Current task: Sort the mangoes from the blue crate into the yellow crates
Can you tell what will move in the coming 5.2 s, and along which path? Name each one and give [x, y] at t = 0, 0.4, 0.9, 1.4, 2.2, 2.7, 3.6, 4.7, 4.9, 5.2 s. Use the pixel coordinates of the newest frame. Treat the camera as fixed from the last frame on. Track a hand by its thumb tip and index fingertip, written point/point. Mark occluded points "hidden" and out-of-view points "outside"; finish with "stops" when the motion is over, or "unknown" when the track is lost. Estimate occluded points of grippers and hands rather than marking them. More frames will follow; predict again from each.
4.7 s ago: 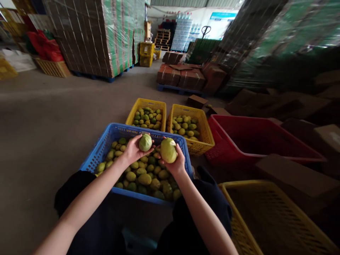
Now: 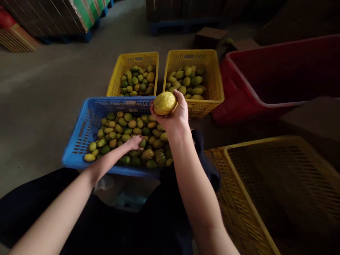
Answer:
large wrinkled yellow mango: [165, 103] [141, 113] [125, 127] [122, 140] [127, 131] [134, 132] [135, 125] [121, 137] [128, 129] [138, 126]
bumpy green mango: hidden [105, 124] [109, 126] [100, 135] [109, 129] [117, 132] [121, 126] [106, 132] [111, 129] [112, 127]
left hand: [149, 142]/[143, 139] [98, 113]/[112, 122] [99, 113]/[112, 115] [94, 123]/[111, 128] [101, 121]/[113, 119] [113, 119]/[116, 135] [114, 119]/[121, 122] [101, 120]/[107, 123] [108, 120]/[110, 122] [110, 119]/[114, 120]
right hand: [175, 87]/[165, 93] [142, 97]/[139, 102] [132, 114]/[124, 116] [121, 138]/[114, 129] [129, 120]/[123, 122] [130, 119]/[127, 122] [135, 114]/[134, 114] [115, 136]/[120, 124] [126, 119]/[130, 118] [140, 114]/[137, 118]

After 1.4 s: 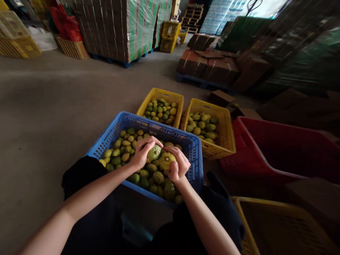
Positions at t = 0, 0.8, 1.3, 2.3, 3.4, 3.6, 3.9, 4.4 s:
large wrinkled yellow mango: [167, 161] [163, 155] [165, 156] [168, 150] [159, 157] [162, 152] [168, 152] [171, 150]
bumpy green mango: [154, 152] [154, 147] [154, 151] [156, 146] [148, 148] [149, 147] stops
left hand: [155, 141]/[162, 149] [152, 139]/[159, 140] [155, 139]/[151, 153] [154, 139]/[156, 142] [147, 137]/[152, 141] [149, 138]/[152, 141] [149, 138]/[154, 140] [144, 137]/[151, 137]
right hand: [170, 160]/[164, 150] [174, 146]/[164, 145] [167, 143]/[163, 145] [174, 142]/[172, 141] [160, 156]/[166, 147] [168, 144]/[169, 144] [175, 143]/[172, 144] [179, 144]/[173, 143]

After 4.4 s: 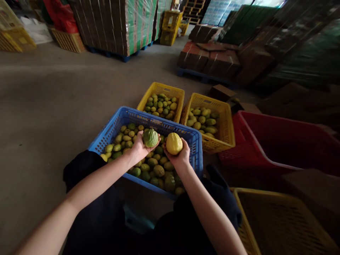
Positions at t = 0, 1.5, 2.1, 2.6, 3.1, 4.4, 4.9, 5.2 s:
large wrinkled yellow mango: [174, 143] [170, 135] [176, 136] [182, 149] [198, 158] hidden hidden hidden
bumpy green mango: [150, 138] [152, 127] [159, 130] [160, 132] [159, 165] hidden hidden hidden
left hand: [145, 130]/[153, 131] [152, 122]/[153, 121] [165, 142]/[165, 122] [156, 126]/[166, 124] [167, 155]/[165, 156] [132, 155]/[130, 150] [126, 164]/[124, 163] unknown
right hand: [181, 138]/[175, 137] [171, 135]/[170, 130] [170, 142]/[182, 127] [190, 142]/[181, 139] [208, 155]/[202, 150] [199, 142]/[200, 145] [164, 161]/[165, 153] [166, 155]/[167, 148]

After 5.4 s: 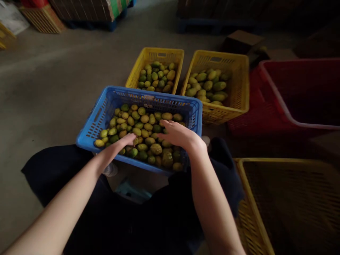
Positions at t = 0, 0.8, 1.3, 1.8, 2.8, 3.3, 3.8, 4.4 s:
plump yellow mango: hidden [173, 113] [174, 113] [176, 109] [148, 119] [145, 121] [159, 119] [145, 116]
oval bright yellow mango: hidden hidden hidden [135, 126] [130, 118] [126, 119] [125, 116] [131, 125]
right hand: [157, 135]/[159, 124] [172, 100]/[170, 104] [176, 97]/[172, 102] [177, 95]/[175, 99] [136, 121]/[143, 109] [144, 113]/[146, 108] [164, 106]/[158, 104] [144, 113]/[148, 101]

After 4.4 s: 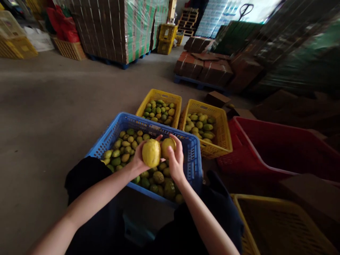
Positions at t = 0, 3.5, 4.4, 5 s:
plump yellow mango: [168, 148] [163, 151] [177, 143] [175, 149]
oval bright yellow mango: [151, 153] [152, 140] [159, 138] [154, 144]
left hand: [149, 139]/[159, 137] [151, 133]/[152, 134] [157, 145]/[154, 129] [151, 136]/[159, 139]
right hand: [168, 146]/[170, 136] [164, 141]/[160, 146] [176, 150]/[180, 135] [181, 140]/[170, 142]

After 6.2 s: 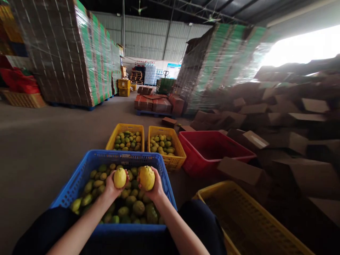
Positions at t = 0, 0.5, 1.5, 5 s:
plump yellow mango: [147, 178] [145, 183] [149, 180] [164, 147]
oval bright yellow mango: [120, 178] [117, 175] [122, 193] [121, 136]
left hand: [119, 172]/[124, 168] [113, 168]/[121, 164] [125, 183]/[129, 187] [117, 188]/[117, 184]
right hand: [150, 168]/[144, 171] [147, 171]/[138, 171] [155, 172]/[151, 174] [126, 208]/[121, 207]

